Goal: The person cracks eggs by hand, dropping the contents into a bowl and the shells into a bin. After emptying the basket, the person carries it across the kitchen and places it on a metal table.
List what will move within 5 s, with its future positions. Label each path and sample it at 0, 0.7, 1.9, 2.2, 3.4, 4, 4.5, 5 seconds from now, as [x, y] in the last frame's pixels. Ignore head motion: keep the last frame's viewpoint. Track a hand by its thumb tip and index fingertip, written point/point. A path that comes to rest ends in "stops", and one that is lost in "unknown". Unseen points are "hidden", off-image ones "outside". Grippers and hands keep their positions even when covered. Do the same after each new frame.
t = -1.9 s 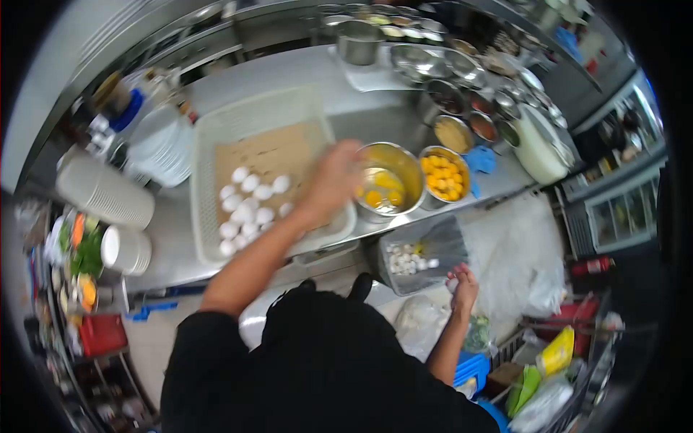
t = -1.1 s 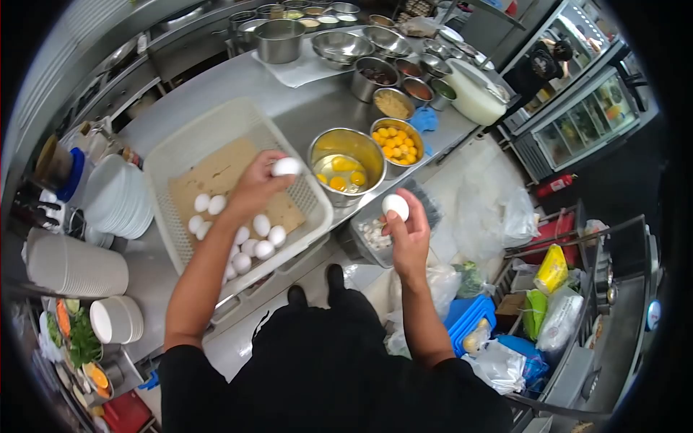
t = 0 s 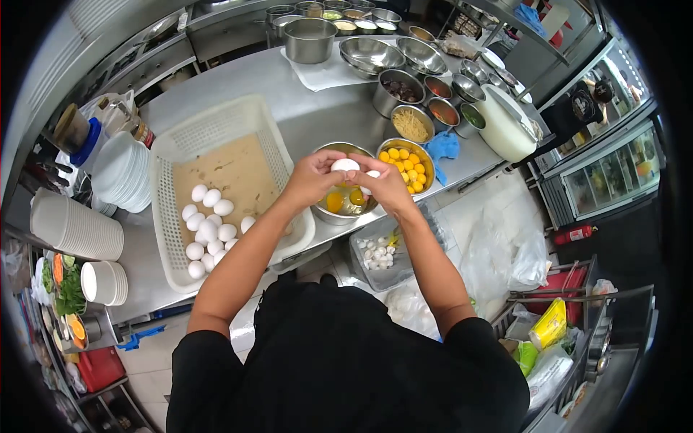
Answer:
white egg: [370, 180] [362, 171] [428, 238] [425, 241] [364, 157] [368, 183] [370, 171] [406, 207]
white egg: [344, 167] [339, 161] [412, 238] hidden hidden hidden hidden hidden
white egg: [212, 198] [212, 198] [212, 198] [199, 189] [338, 167] [345, 173] [345, 167] [349, 161]
left hand: [344, 170]/[347, 155] [335, 167]/[341, 156] [411, 228]/[422, 194] [201, 197]/[210, 179] [342, 175]/[346, 153] [348, 184]/[347, 162] [338, 172]/[353, 152] [346, 170]/[353, 145]
right hand: [352, 173]/[349, 159] [347, 169]/[341, 152] [412, 246]/[419, 227] [436, 232]/[426, 224] [359, 160]/[368, 143] [351, 175]/[348, 162] [362, 168]/[356, 152] [363, 156]/[359, 143]

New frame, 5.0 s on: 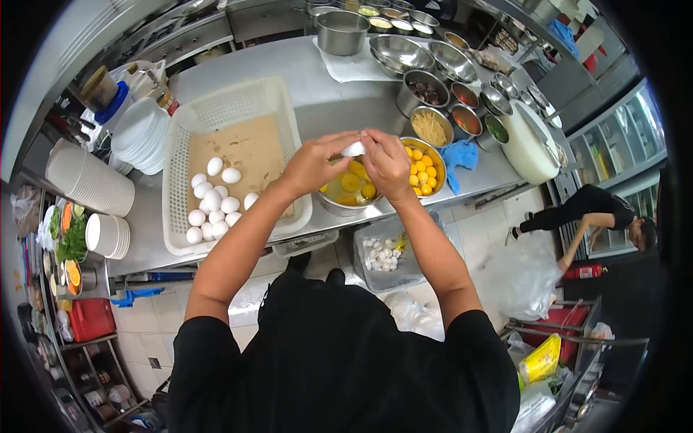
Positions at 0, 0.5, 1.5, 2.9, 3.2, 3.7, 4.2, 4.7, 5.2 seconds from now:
white egg: [408, 206] [435, 244] [360, 187] [372, 180] [366, 178] [396, 207] [426, 238] [419, 257] [364, 180]
white egg: [353, 149] [417, 241] hidden hidden hidden hidden hidden hidden hidden
white egg: [231, 175] [231, 175] [275, 152] [358, 163] [351, 163] [350, 160] [401, 222] hidden hidden
white egg: [214, 166] [214, 166] [214, 166] [214, 166] [214, 166] [214, 166] [214, 166] [221, 161] [268, 136]
left hand: [348, 158]/[359, 134] [423, 243]/[435, 219] [270, 137]/[288, 139] [355, 170]/[361, 150] [350, 169]/[353, 153] [343, 165]/[357, 148] [404, 231]/[414, 198] [226, 169]/[218, 163] [261, 128]/[279, 129]
right hand: [369, 147]/[365, 132] [425, 239]/[428, 225] [358, 189]/[362, 168] [358, 168]/[361, 153] [351, 169]/[355, 153] [359, 167]/[361, 145] [407, 230]/[417, 214] [439, 249]/[428, 241] [359, 181]/[366, 162]

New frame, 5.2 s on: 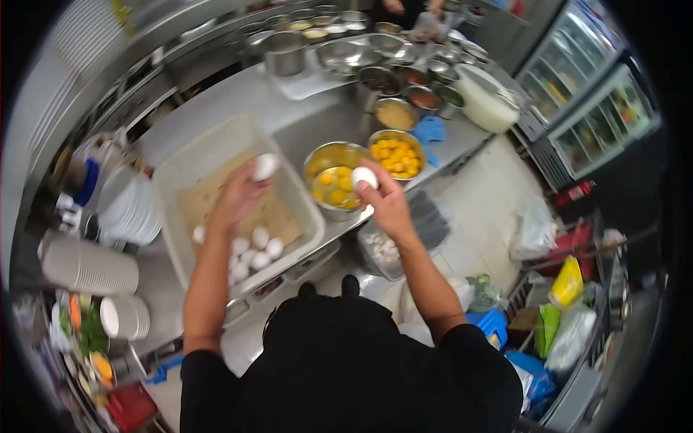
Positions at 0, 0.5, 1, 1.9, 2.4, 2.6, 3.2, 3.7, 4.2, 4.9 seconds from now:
white egg: [364, 179] [376, 171] [364, 175] [364, 172] [357, 173] [359, 168] [438, 209] [437, 217] [393, 169] [353, 157]
white egg: [264, 167] [338, 179] [343, 166] [346, 164] [339, 162] [337, 166] [418, 200] hidden hidden hidden
white egg: [200, 233] [200, 233] [200, 233] [200, 233] [200, 233] [200, 233] [200, 233] [197, 223] [195, 212] [333, 167]
left hand: [252, 162]/[267, 159] [344, 187]/[342, 167] [343, 167]/[340, 153] [346, 168]/[347, 156] [331, 164]/[336, 153] [332, 171]/[344, 153] [424, 207]/[417, 172] [202, 250]/[210, 229] [200, 218]/[201, 202] [340, 180]/[339, 156]
right hand: [361, 181]/[359, 163] [384, 159]/[372, 162] [348, 171]/[346, 160] [349, 167]/[343, 156] [347, 166]/[338, 155] [352, 169]/[340, 152] [419, 206]/[418, 188] [443, 208]/[435, 203] [394, 167]/[387, 156] [352, 162]/[352, 145]

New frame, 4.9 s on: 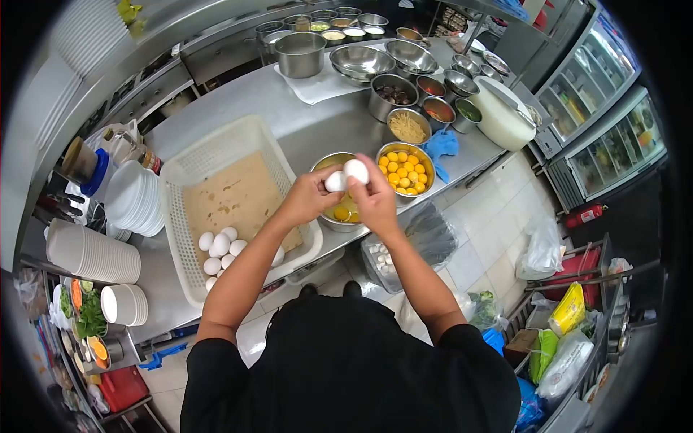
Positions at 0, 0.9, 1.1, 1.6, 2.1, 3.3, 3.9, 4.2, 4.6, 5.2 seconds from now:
white egg: [356, 172] [365, 188] [365, 187] [369, 183] [403, 197] [365, 197] [375, 175] [374, 202] [363, 198] [400, 208]
white egg: [336, 181] [350, 182] [350, 180] [349, 175] [379, 186] hidden hidden hidden hidden hidden
white egg: [207, 240] [207, 240] [207, 240] [207, 240] [207, 240] [244, 181] [343, 182] [343, 181] [347, 179] [348, 174]
left hand: [342, 195]/[344, 169] [348, 186]/[348, 168] [347, 186]/[350, 168] [342, 182]/[348, 165] [388, 196]/[385, 172] [237, 189]/[246, 163] [349, 191]/[351, 168] [346, 192]/[347, 166] [346, 186]/[349, 167] [342, 183]/[354, 163]
right hand: [355, 177]/[357, 159] [352, 186]/[349, 168] [352, 186]/[347, 170] [358, 183]/[352, 162] [383, 196]/[381, 173] [361, 199]/[360, 179] [374, 172]/[374, 161] [364, 179]/[358, 171] [347, 184]/[345, 167] [361, 180]/[352, 160]

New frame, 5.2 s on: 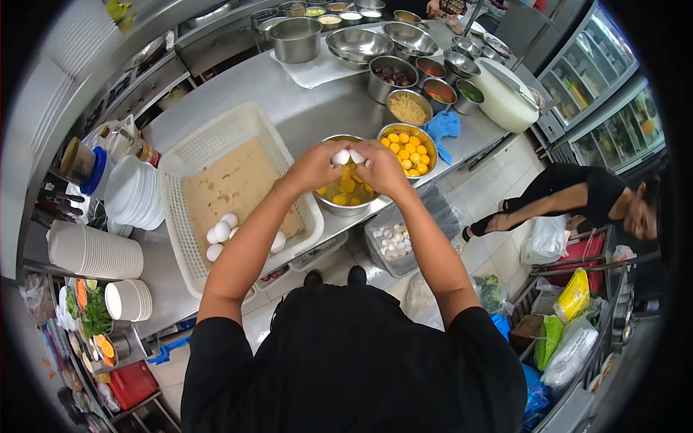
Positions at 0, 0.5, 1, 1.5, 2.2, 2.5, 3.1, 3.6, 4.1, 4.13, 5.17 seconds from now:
white egg: [403, 190] [436, 199] [434, 222] [370, 179] [371, 155] [377, 174] [365, 159] [363, 159] [370, 156] [371, 156] [440, 220]
white egg: [348, 156] [420, 185] hidden hidden hidden hidden hidden hidden hidden hidden hidden
white egg: [222, 231] [222, 231] [222, 234] [226, 209] [347, 164] [348, 161] [347, 154] [346, 154] [348, 148] [348, 147] [421, 212]
left hand: [342, 166]/[353, 145] [421, 197]/[428, 173] [222, 242]/[228, 219] [239, 205]/[236, 194] [355, 174]/[355, 152] [353, 171]/[352, 147] [347, 158]/[352, 146] [344, 158]/[350, 149] [343, 153]/[352, 138] [343, 153]/[352, 137] [403, 201]/[408, 173]
right hand: [361, 163]/[351, 142] [417, 192]/[424, 169] [448, 210]/[437, 206] [381, 169]/[369, 160] [367, 157]/[369, 145] [364, 158]/[359, 151] [351, 159]/[346, 147] [351, 159]/[346, 147] [357, 158]/[348, 143] [357, 158]/[348, 142] [427, 219]/[433, 205]

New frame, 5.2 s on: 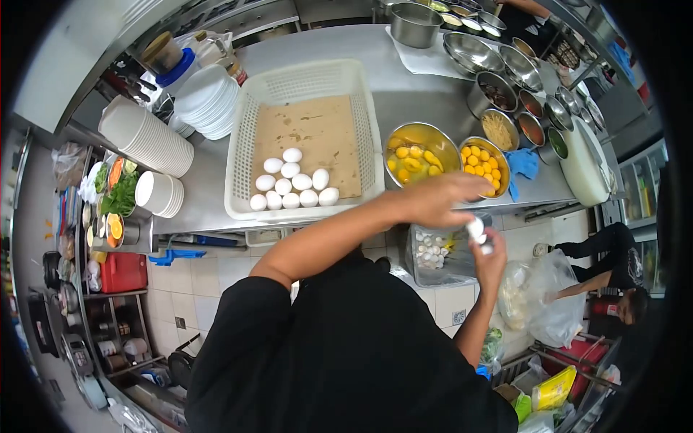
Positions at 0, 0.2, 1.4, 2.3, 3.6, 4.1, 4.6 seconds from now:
white egg: [486, 247] [471, 264] [462, 155] [449, 163] [498, 207] [514, 224] [460, 162]
white egg: [292, 155] [309, 152] [433, 144] [434, 144] [484, 179] hidden hidden
white egg: [273, 166] [273, 166] [273, 166] [273, 166] [273, 166] [274, 163] [288, 131]
left hand: [467, 208]/[482, 183] [308, 145]/[302, 136] [436, 159]/[440, 136] [429, 150]/[435, 135] [479, 192]/[499, 164] [268, 166]/[281, 154] [289, 135]/[297, 126]
right hand: [475, 240]/[486, 229] [482, 255]/[480, 249] [452, 156]/[471, 134] [436, 152]/[437, 138] [478, 198]/[493, 176] [527, 215]/[518, 207] [474, 158]/[459, 150]

